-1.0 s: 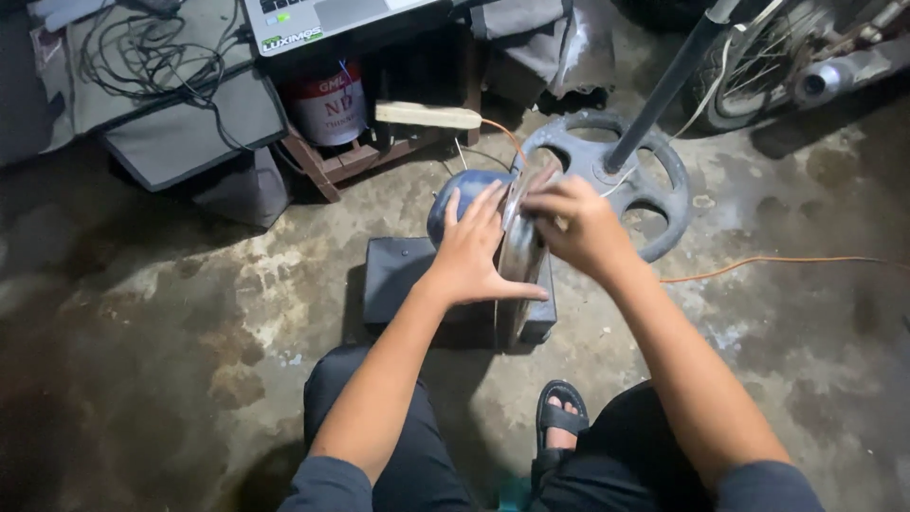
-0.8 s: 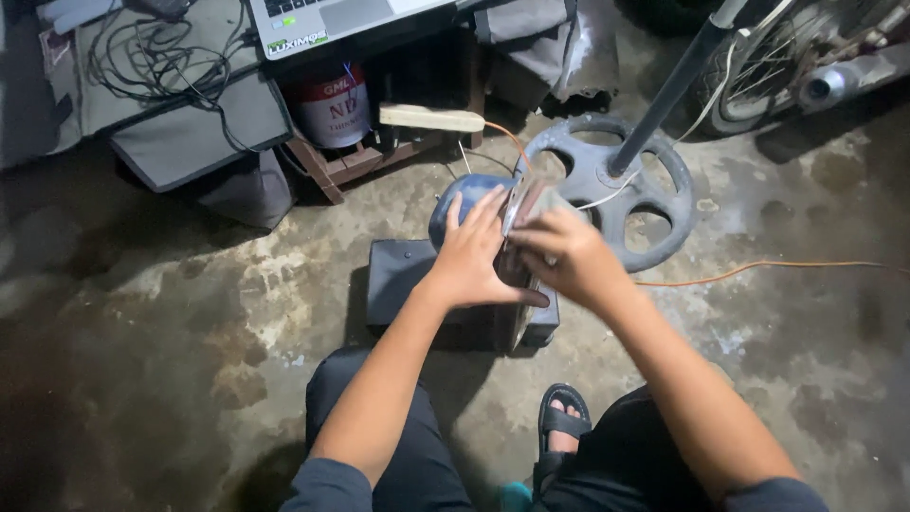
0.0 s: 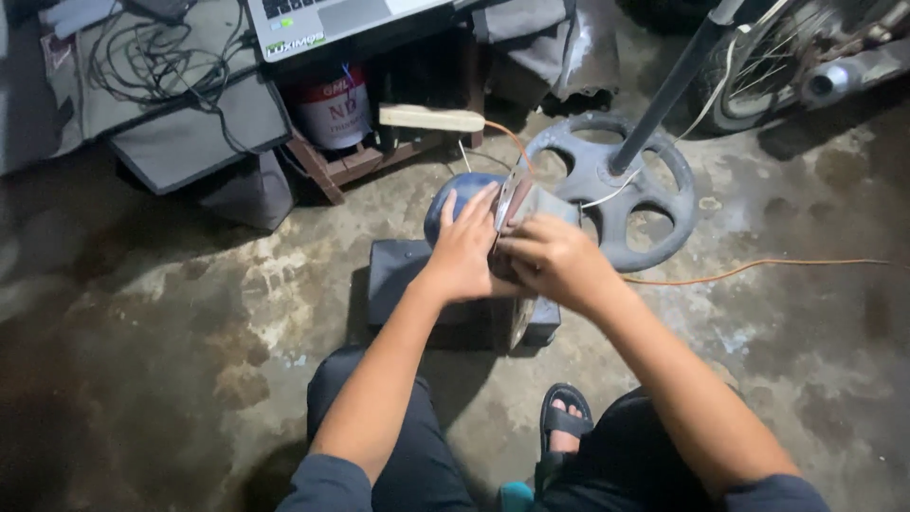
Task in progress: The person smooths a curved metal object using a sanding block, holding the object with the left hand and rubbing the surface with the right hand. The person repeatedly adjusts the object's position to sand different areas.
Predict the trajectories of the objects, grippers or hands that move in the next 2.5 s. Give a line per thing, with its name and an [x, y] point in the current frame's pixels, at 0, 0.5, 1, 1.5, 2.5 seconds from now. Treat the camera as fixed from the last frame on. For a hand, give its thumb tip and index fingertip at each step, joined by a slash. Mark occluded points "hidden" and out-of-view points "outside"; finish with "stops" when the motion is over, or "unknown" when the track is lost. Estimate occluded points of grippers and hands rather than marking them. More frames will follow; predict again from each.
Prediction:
curved shiny metal piece: [513, 273] [514, 261] [519, 258] stops
gray-brown sanding block: [540, 208] [549, 193] [552, 181] [547, 172] [554, 179]
left hand: [532, 298]/[507, 213] [524, 294]/[518, 206] [520, 292]/[516, 201] [531, 291]/[518, 204] [528, 291]/[522, 196]
right hand: [515, 259]/[502, 248] [528, 242]/[520, 232] [529, 221]/[520, 206] [546, 199]/[535, 195] [557, 213]/[535, 197]

